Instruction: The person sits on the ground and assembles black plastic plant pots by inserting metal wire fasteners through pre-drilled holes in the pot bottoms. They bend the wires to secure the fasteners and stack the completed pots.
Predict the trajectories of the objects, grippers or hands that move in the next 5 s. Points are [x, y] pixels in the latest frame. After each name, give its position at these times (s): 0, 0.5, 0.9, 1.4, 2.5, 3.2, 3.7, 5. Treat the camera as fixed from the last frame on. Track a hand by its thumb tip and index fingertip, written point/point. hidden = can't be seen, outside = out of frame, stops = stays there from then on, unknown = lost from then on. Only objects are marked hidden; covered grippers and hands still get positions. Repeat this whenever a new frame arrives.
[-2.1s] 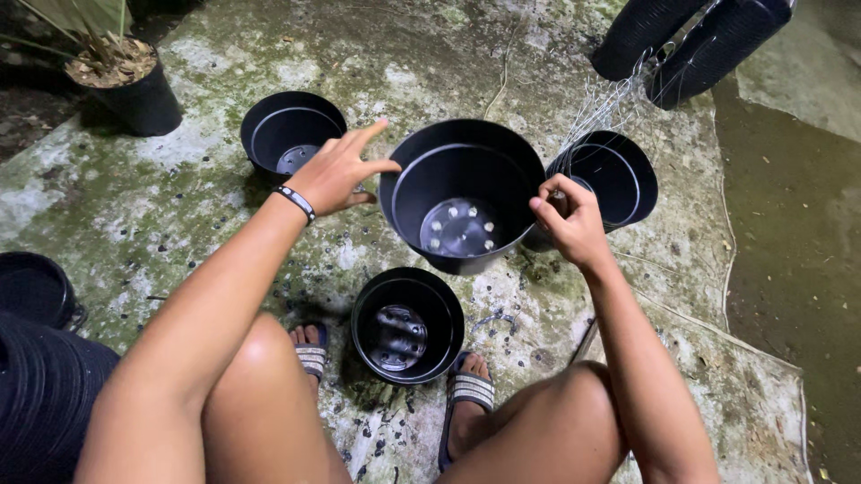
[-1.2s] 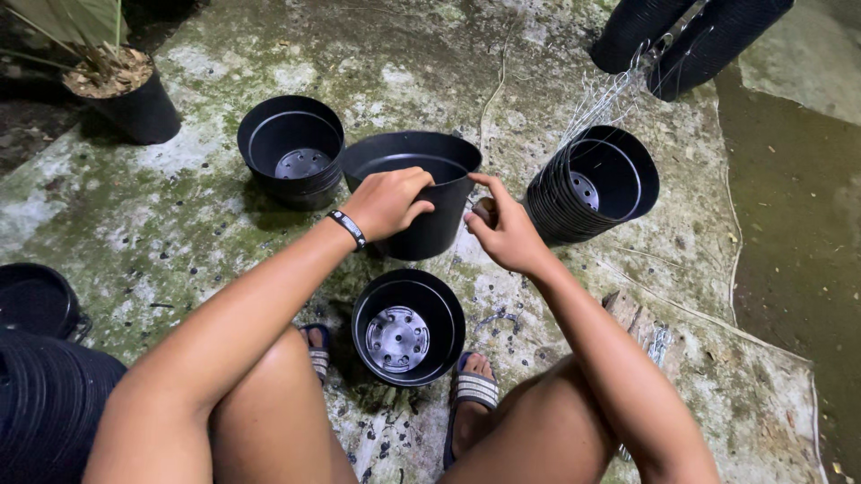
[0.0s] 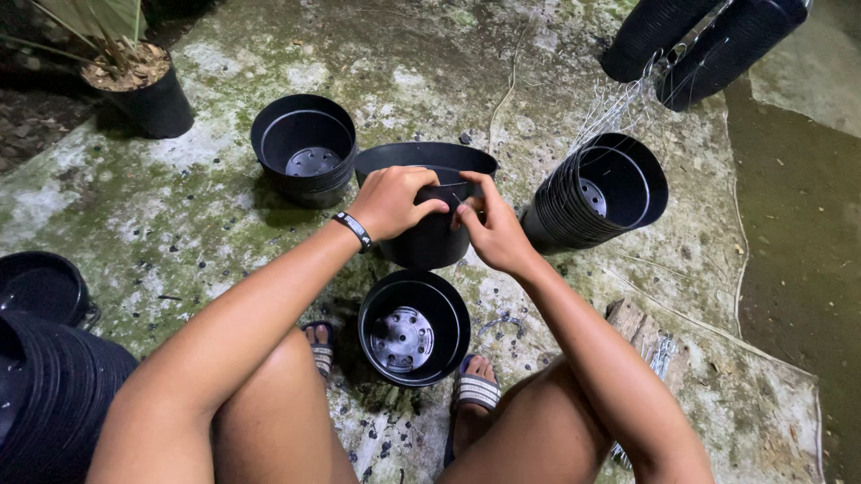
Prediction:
black plastic plant pot: [426, 198] [427, 178] [426, 179] [423, 182] [424, 124] [428, 101] [428, 102] [434, 176]
left hand: [446, 208]/[434, 188] [446, 207]/[434, 189] [445, 206]/[431, 191] [444, 207]/[431, 191] [452, 194]/[443, 196] [450, 190]/[447, 197] [451, 193]/[447, 198] [454, 203]/[445, 186]

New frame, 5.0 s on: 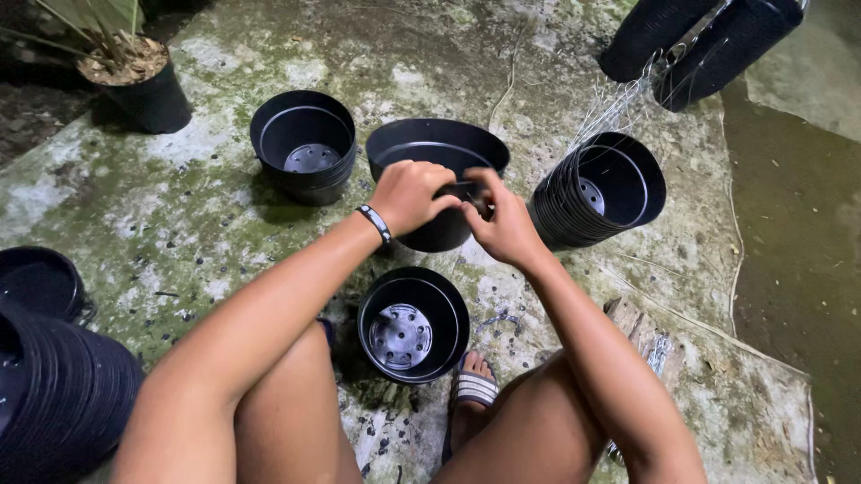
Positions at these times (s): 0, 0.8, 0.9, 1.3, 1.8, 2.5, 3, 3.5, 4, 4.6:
black plastic plant pot: [437, 175] [459, 168] [454, 162] [441, 146] [426, 109] [475, 109] [455, 118] [431, 160] [432, 154] [433, 153]
small metal wire piece: hidden hidden hidden [500, 207] [483, 201] [484, 221] [458, 220] [448, 214] stops
left hand: [457, 202]/[448, 184] [397, 197]/[403, 196] [396, 191]/[405, 196] [406, 184]/[409, 187] [397, 167]/[401, 170] [424, 180]/[425, 182] [410, 185]/[422, 182] [389, 211]/[410, 191] stops
right hand: [467, 209]/[471, 179] [532, 188]/[544, 158] [523, 190]/[538, 159] [500, 210]/[498, 180] [481, 209]/[481, 194] [483, 226]/[504, 196] [457, 224]/[480, 188] [448, 219]/[465, 186] stops

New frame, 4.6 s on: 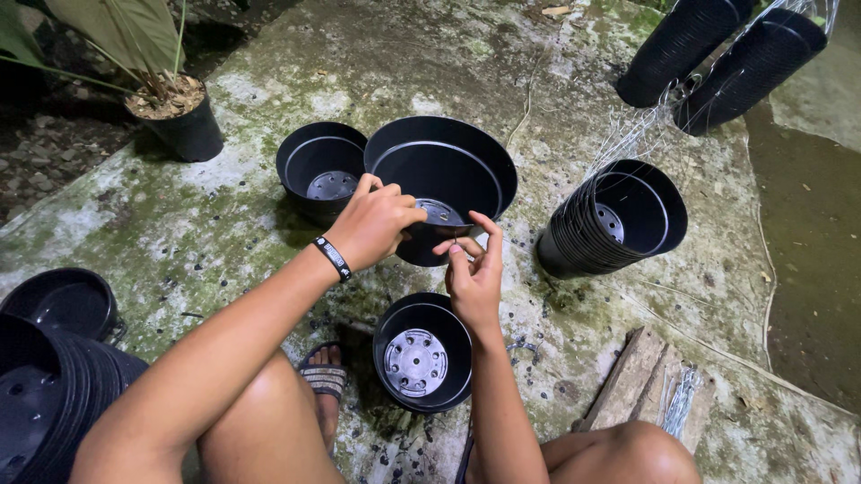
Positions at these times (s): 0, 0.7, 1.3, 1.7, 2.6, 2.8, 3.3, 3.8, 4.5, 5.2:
black plastic plant pot: [440, 183] [440, 179] [444, 163] [442, 174] [437, 168] [431, 191] [421, 214] [427, 176] [438, 152] [371, 177]
small metal wire piece: [455, 241] [454, 241] [453, 241] [449, 243] [448, 246] [445, 244] [436, 247] [437, 247] [451, 234] hidden
left hand: [403, 240]/[419, 223] [401, 234]/[422, 223] [408, 221]/[417, 224] [395, 222]/[414, 219] [400, 224]/[411, 228] [395, 232]/[416, 226] [425, 249]/[422, 238] [423, 243]/[423, 244] [434, 238]/[435, 235] [422, 219]/[418, 214]
right hand: [455, 246]/[472, 215] [454, 247]/[469, 218] [453, 246]/[465, 228] [450, 249]/[461, 228] [446, 251]/[449, 236] [443, 251]/[449, 237] [436, 256]/[441, 240] [440, 251]/[445, 242] [445, 238]/[455, 226] [462, 256]/[482, 243]

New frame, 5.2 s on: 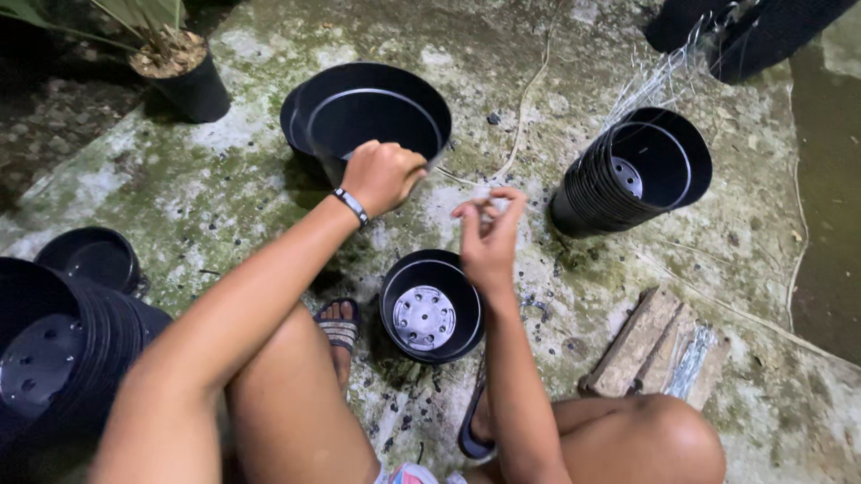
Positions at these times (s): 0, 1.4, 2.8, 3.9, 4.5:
black plastic plant pot: [373, 126] [324, 96] [340, 105] stops
black plastic plant pot: [432, 305] [432, 305] [437, 184] [445, 158] [439, 172]
small metal wire piece: hidden [441, 204] [461, 197] stops
left hand: [427, 172]/[423, 166] [339, 141]/[341, 144] [431, 201]/[435, 189] stops
right hand: [469, 210]/[489, 196] [434, 210]/[439, 200] [462, 206]/[471, 169] stops

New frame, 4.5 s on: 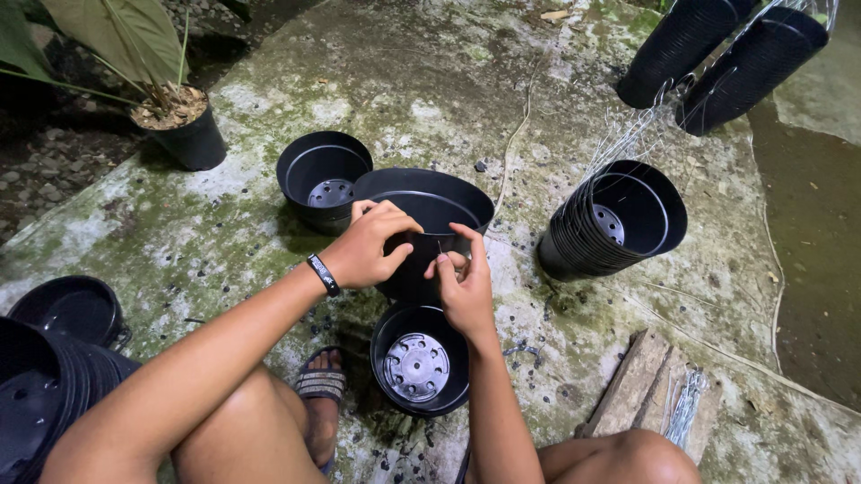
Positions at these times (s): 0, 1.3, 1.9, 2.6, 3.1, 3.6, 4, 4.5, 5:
black plastic plant pot: [424, 226] [417, 226] [414, 187] [452, 148] [461, 127] [458, 129] [458, 131] [460, 134] [437, 140]
left hand: [409, 251]/[416, 237] [407, 252]/[414, 238] [399, 254]/[417, 245] [421, 249]/[428, 241] [436, 266]/[446, 254] [442, 270]/[452, 258] [440, 270]/[449, 260] [442, 275]/[451, 264] [437, 266]/[444, 262]
right hand: [440, 257]/[450, 227] [437, 257]/[446, 227] [436, 262]/[439, 245] [441, 269]/[457, 247] [453, 272]/[473, 250] [457, 271]/[476, 253] [456, 270]/[472, 254] [459, 274]/[475, 260] [451, 269]/[462, 255]

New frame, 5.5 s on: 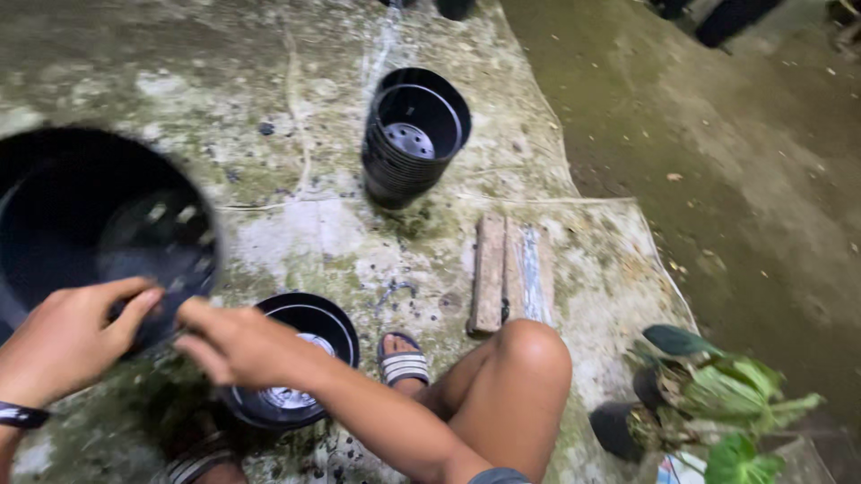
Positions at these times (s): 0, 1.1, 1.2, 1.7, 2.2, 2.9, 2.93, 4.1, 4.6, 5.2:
black plastic plant pot: [101, 235] [106, 347] [92, 348] [62, 341] [125, 193] [126, 159] [125, 158] [39, 197] [172, 287] [234, 279]
small metal wire piece: hidden hidden hidden hidden [210, 286] [228, 276] [228, 272] [219, 277] hidden hidden
left hand: [152, 306]/[147, 293] [232, 351]/[230, 352] [220, 357]/[223, 352] [166, 246]/[160, 183] [177, 308]/[174, 303] [195, 291]/[187, 287] [195, 291]/[186, 287] [139, 267]/[145, 253] [192, 312]/[190, 293] [110, 329]/[107, 290]
right hand: [180, 348]/[174, 322] [166, 403]/[163, 381] [165, 402]/[161, 379] [168, 362]/[172, 341] [214, 296]/[220, 277] [226, 283]/[232, 266] [226, 283]/[232, 267] [216, 285]/[235, 267] [198, 306]/[197, 283] [324, 249]/[333, 245]

